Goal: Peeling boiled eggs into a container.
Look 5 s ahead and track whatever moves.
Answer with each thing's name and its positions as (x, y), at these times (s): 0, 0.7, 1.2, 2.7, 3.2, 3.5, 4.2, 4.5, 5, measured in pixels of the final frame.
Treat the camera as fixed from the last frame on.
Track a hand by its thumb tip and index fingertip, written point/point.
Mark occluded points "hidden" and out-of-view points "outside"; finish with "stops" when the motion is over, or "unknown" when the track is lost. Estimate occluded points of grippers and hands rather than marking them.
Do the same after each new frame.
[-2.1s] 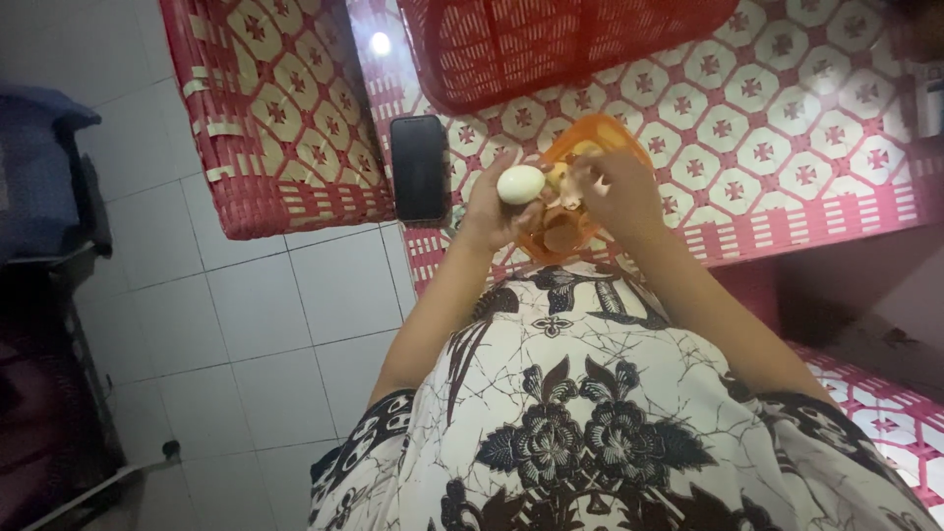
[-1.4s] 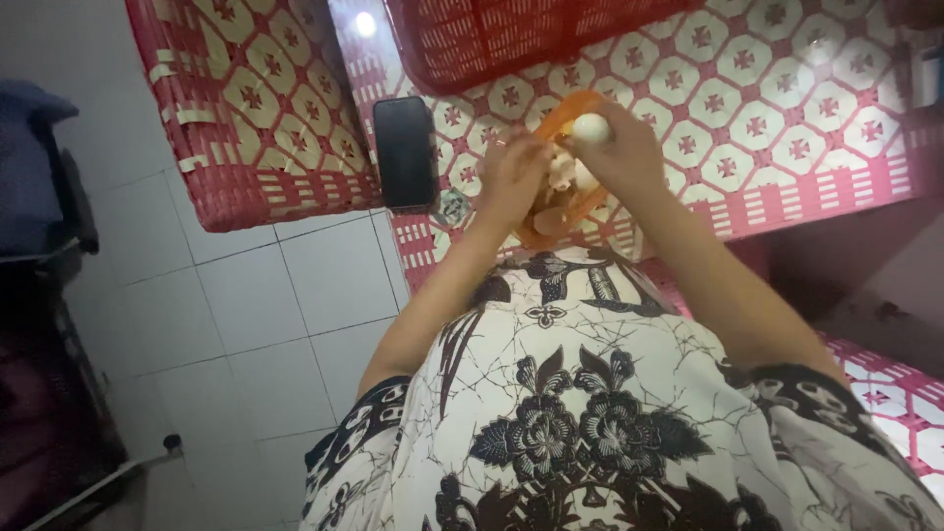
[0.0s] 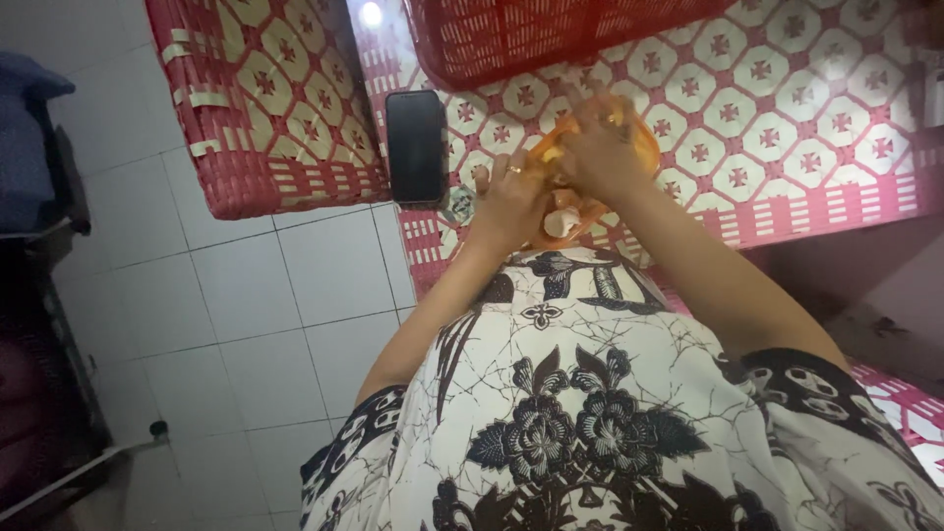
brown-shelled boiled egg: hidden (543, 195) (545, 188) (560, 163) (561, 167) (561, 168) (559, 161) (561, 172) (562, 176)
left hand: (547, 195)/(548, 169) (533, 192)/(523, 171) (523, 184)/(529, 159) (551, 160)/(566, 159) (550, 158)/(568, 160) (543, 155)/(563, 153) (552, 146)/(569, 152) (552, 136)/(573, 156) (562, 145)/(567, 178)
right hand: (558, 164)/(562, 148) (561, 197)/(547, 175) (556, 181)/(551, 160) (579, 154)/(572, 138) (582, 154)/(576, 142) (588, 151)/(585, 142) (595, 152)/(590, 144) (563, 166)/(563, 157) (564, 172)/(569, 172)

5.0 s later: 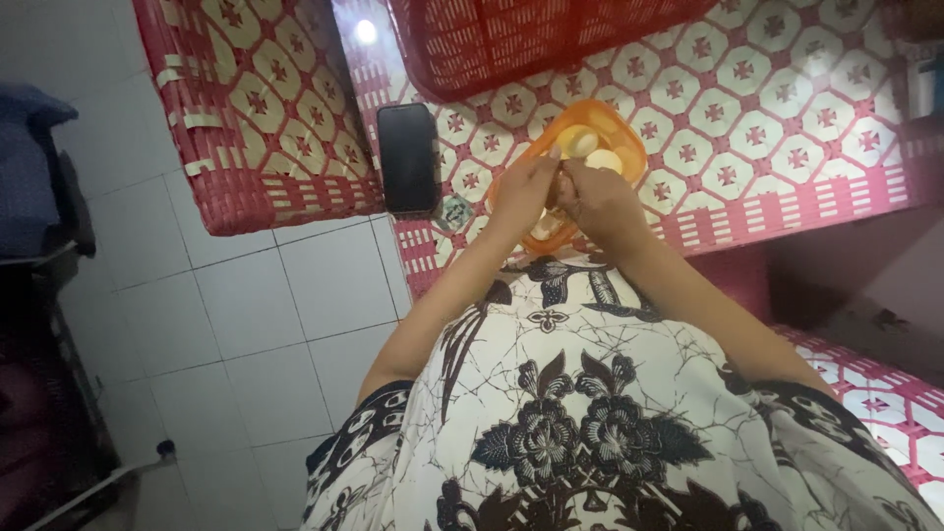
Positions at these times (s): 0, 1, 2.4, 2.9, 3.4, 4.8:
left hand: (554, 151)/(560, 184) (551, 154)/(558, 170) (553, 173)/(560, 170) (557, 193)/(550, 167) (567, 192)/(551, 171) (546, 158)/(560, 152)
right hand: (557, 179)/(561, 179) (568, 173)/(568, 175) (571, 179)/(567, 166) (574, 174)/(569, 161) (561, 191)/(567, 180) (567, 165)/(566, 146)

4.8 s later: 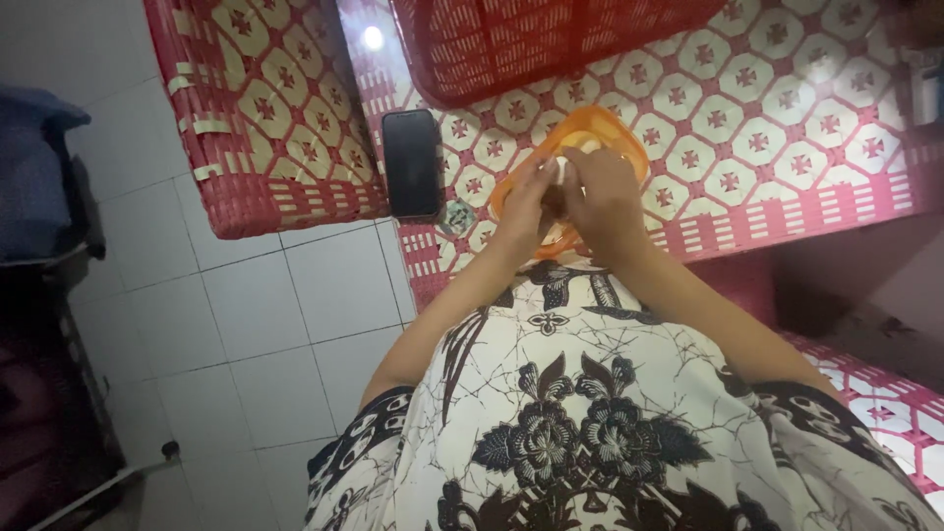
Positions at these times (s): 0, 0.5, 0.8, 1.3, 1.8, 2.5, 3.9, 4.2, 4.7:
brown-shelled boiled egg: (553, 178) (554, 179) (557, 181) (552, 182) (553, 186) (551, 185) (553, 200) (546, 198) (532, 207)
left hand: (548, 163)/(562, 156) (543, 162)/(558, 159) (544, 166)/(565, 166) (538, 165)/(562, 175) (543, 162)/(560, 165) (556, 175)/(561, 171) (555, 173)/(566, 184) (548, 172)/(559, 179) (533, 188)/(529, 185)
right hand: (569, 170)/(567, 151) (567, 183)/(568, 163) (572, 180)/(573, 167) (602, 157)/(593, 160) (565, 174)/(563, 159) (585, 166)/(568, 161) (568, 199)/(567, 181) (567, 201)/(576, 184) (644, 384)/(663, 392)

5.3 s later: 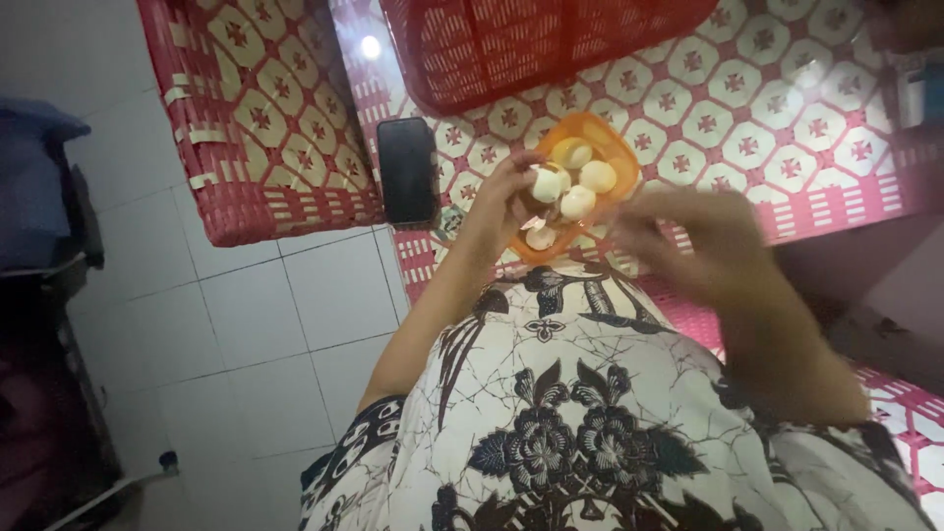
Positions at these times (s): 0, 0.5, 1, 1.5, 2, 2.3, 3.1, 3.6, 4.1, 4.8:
brown-shelled boiled egg: (546, 184) (544, 186) (547, 190) (549, 192) (550, 193) (549, 194) (548, 194) (553, 197) (564, 184) (570, 184)
left hand: (529, 172)/(539, 157) (554, 192)/(559, 152) (561, 207)/(561, 150) (560, 208)/(562, 155) (560, 207)/(564, 155) (561, 205)/(562, 154) (555, 209)/(561, 158) (547, 200)/(564, 162) (546, 172)/(573, 176) (553, 169)/(572, 168)
right hand: (621, 235)/(612, 220) (564, 197)/(567, 167) (568, 208)/(565, 174) (563, 212)/(561, 181) (563, 215)/(564, 181) (569, 196)/(567, 177) (568, 197)/(560, 180) (578, 184)/(576, 175) (586, 204)/(594, 191) (577, 202)/(588, 193)

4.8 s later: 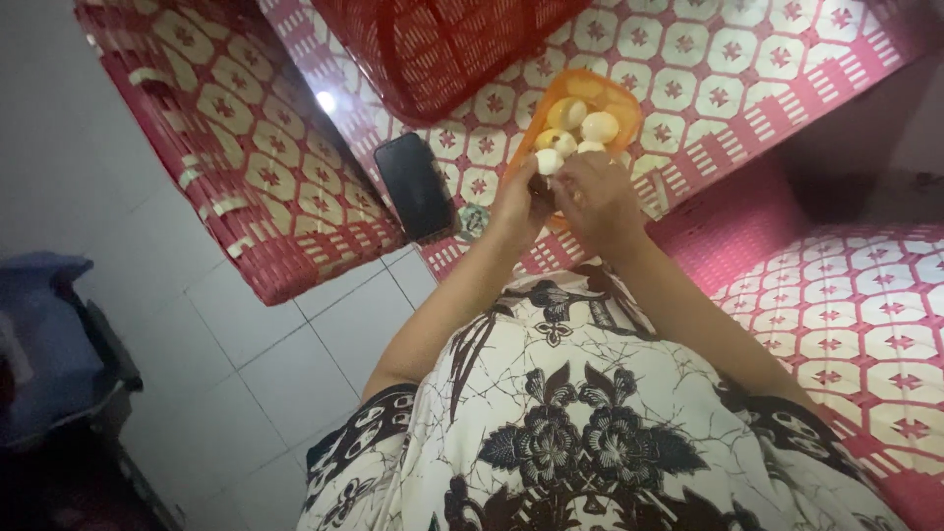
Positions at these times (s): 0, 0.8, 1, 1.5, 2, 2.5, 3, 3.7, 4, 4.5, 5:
brown-shelled boiled egg: (547, 168) (548, 175) (547, 172) (543, 179) (536, 177) (533, 188) (526, 191) (523, 193) (526, 195) (525, 186) (527, 172)
left hand: (529, 156)/(548, 150) (540, 146)/(562, 153) (544, 152)/(553, 149) (548, 170)/(550, 158) (520, 162)/(535, 147) (552, 170)/(553, 162) (545, 172)/(546, 169) (540, 174)/(547, 178) (538, 177)/(549, 178) (500, 171)/(532, 159) (504, 161)/(540, 161)
right hand: (555, 187)/(563, 176) (561, 167)/(563, 149) (562, 167)/(560, 155) (562, 177)/(553, 161) (576, 148)/(563, 150) (568, 159)/(564, 155) (568, 173)/(557, 151) (555, 170)/(550, 159) (561, 170)/(558, 163) (728, 483)/(767, 458) (794, 290)/(832, 306)

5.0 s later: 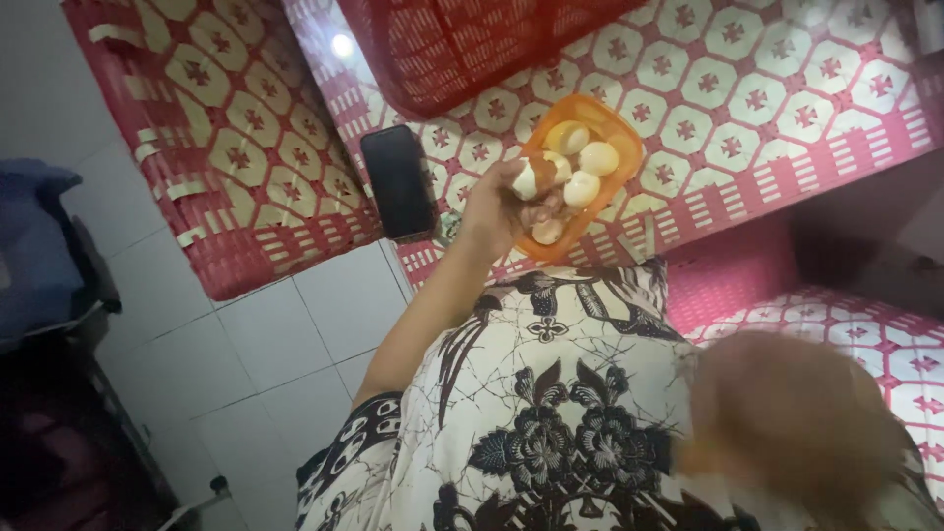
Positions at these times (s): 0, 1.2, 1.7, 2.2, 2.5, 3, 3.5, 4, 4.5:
left hand: (514, 161)/(549, 166) (534, 162)/(554, 171) (535, 166)/(556, 171) (523, 160)/(553, 165) (512, 152)/(544, 168) (517, 156)/(549, 166) (523, 163)/(544, 162) (520, 159)/(550, 167) (523, 170)/(538, 159)
right hand: (785, 321)/(820, 341) (554, 172)/(553, 161) (557, 176)/(546, 168) (572, 165)/(564, 150) (569, 177)/(562, 161) (565, 165)/(565, 160) (552, 172)/(553, 152) (570, 164)/(571, 168) (562, 167)/(560, 153)

